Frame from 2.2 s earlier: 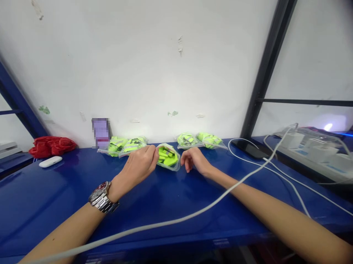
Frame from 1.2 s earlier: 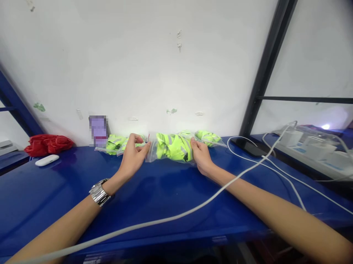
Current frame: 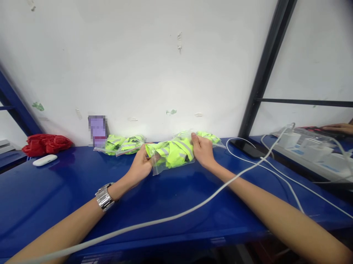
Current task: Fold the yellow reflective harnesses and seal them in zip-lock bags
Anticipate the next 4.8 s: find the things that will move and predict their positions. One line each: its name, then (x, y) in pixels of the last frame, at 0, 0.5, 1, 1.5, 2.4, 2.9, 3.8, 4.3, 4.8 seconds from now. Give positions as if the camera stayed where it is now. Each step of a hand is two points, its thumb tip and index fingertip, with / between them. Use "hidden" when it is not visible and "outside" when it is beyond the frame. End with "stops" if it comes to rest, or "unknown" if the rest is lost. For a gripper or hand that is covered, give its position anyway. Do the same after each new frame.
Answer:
yellow reflective harness with black buckle: (172, 153) (173, 163) (174, 175) (178, 176) (183, 186) (189, 163) (200, 142) (201, 131) (173, 142)
clear zip-lock bag: (174, 155) (201, 130) (196, 120) (158, 118) (158, 148) (157, 142) (156, 150) stops
right hand: (193, 133)/(195, 148) (219, 126)/(214, 136) (214, 125)/(208, 131) (188, 135)/(191, 126) (187, 185)/(183, 169) (189, 151)/(188, 146) (211, 115)/(217, 116) (232, 109)/(240, 111) (195, 135)/(194, 133)

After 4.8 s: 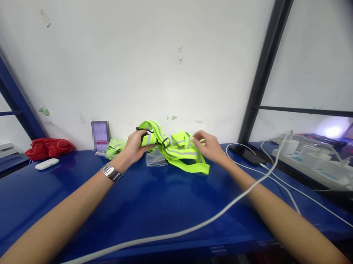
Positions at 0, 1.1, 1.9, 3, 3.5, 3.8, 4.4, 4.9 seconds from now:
yellow reflective harness with black buckle: (174, 148) (180, 159) (182, 168) (200, 181) (189, 152) (182, 126) (165, 152) (161, 158)
left hand: (150, 130)/(149, 128) (162, 153)/(168, 144) (164, 165)/(165, 169) (202, 203)/(198, 176) (176, 196)/(189, 187) (148, 134)/(162, 130) (175, 166)/(167, 166) (166, 176)/(165, 166)
right hand: (195, 142)/(194, 140) (194, 148)/(188, 147) (182, 153)/(173, 155) (189, 135)/(186, 138) (213, 123)/(208, 120) (214, 129)/(212, 126) (175, 166)/(174, 172) (172, 166)/(163, 160)

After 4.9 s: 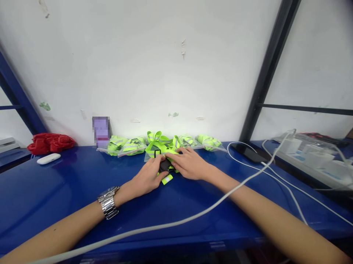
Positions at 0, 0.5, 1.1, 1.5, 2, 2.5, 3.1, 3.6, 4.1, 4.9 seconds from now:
yellow reflective harness with black buckle: (163, 154) (164, 153) (161, 154) (162, 154) (166, 153) (166, 156) (162, 155) (162, 155) (163, 148) (171, 148)
left hand: (168, 172)/(167, 163) (155, 159)/(156, 151) (163, 163)/(164, 157) (163, 161)/(163, 160) (156, 155)/(153, 161) (160, 159)/(160, 162) (159, 160)/(158, 165) (163, 161)/(161, 168) (174, 177)/(179, 173) (188, 167)/(187, 171)
right hand: (174, 163)/(165, 156) (179, 164)/(185, 167) (171, 167)/(164, 159) (175, 164)/(172, 162) (184, 157)/(181, 152) (181, 162)/(176, 158) (178, 168)/(167, 155) (172, 173)/(166, 146) (178, 169)/(167, 151) (184, 153)/(185, 149)

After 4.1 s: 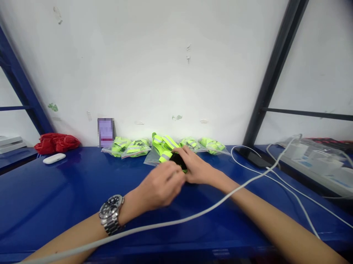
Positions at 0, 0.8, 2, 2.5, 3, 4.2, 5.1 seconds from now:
yellow reflective harness with black buckle: (168, 151) (176, 151) (172, 145) (175, 147) (178, 149) (178, 158) (174, 158)
left hand: (180, 181)/(185, 176) (193, 171)/(192, 175) (165, 132)/(163, 130) (175, 147)/(172, 140) (168, 153)/(163, 153) unknown
right hand: (182, 172)/(172, 154) (189, 156)/(190, 153) (169, 171)/(163, 172) (196, 138)/(188, 140) (190, 150)/(193, 147) (192, 163)/(187, 157) (186, 170)/(181, 152)

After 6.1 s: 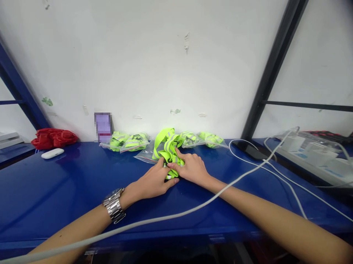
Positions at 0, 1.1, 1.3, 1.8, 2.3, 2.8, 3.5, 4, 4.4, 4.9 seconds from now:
yellow reflective harness with black buckle: (168, 151) (169, 150) (169, 149) (169, 149) (170, 150) (171, 157) (169, 157) (168, 155) (169, 154) (168, 163)
left hand: (178, 178)/(174, 174) (173, 174)/(174, 172) (170, 173)/(176, 166) (172, 178)/(174, 173) (171, 176)/(174, 167) (172, 173)/(170, 175) (170, 164)/(168, 172) (176, 183)/(173, 168) (170, 174)/(170, 169) (165, 166)/(163, 172)
right hand: (168, 164)/(175, 149) (175, 174)/(171, 163) (176, 171)/(171, 161) (177, 178)/(171, 159) (177, 174)/(177, 166) (174, 167)/(180, 172) (175, 160)/(178, 167) (174, 158)/(177, 163) (175, 178)/(177, 166) (171, 169)/(187, 171)

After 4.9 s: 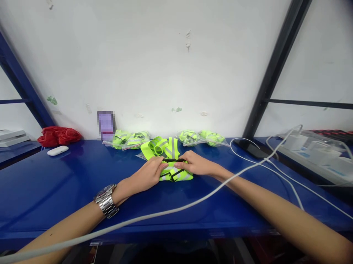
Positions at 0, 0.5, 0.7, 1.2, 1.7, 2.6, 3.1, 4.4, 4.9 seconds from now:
yellow reflective harness with black buckle: (169, 160) (171, 164) (172, 163) (174, 160) (168, 160) (170, 168) (170, 166) stops
left hand: (167, 163)/(164, 169) (165, 163)/(163, 157) (166, 162)/(168, 160) (170, 165)/(179, 159) (169, 180)/(172, 163) (168, 163)/(164, 170) (165, 164)/(162, 161) (166, 167)/(165, 170) (166, 160)/(162, 162)
right hand: (172, 165)/(188, 168) (170, 165)/(187, 163) (170, 161)/(185, 167) (174, 159)/(183, 164) (175, 172)/(174, 159) (171, 164)/(186, 167) (172, 162)/(175, 161) (175, 165)/(174, 165) (171, 158)/(182, 163)

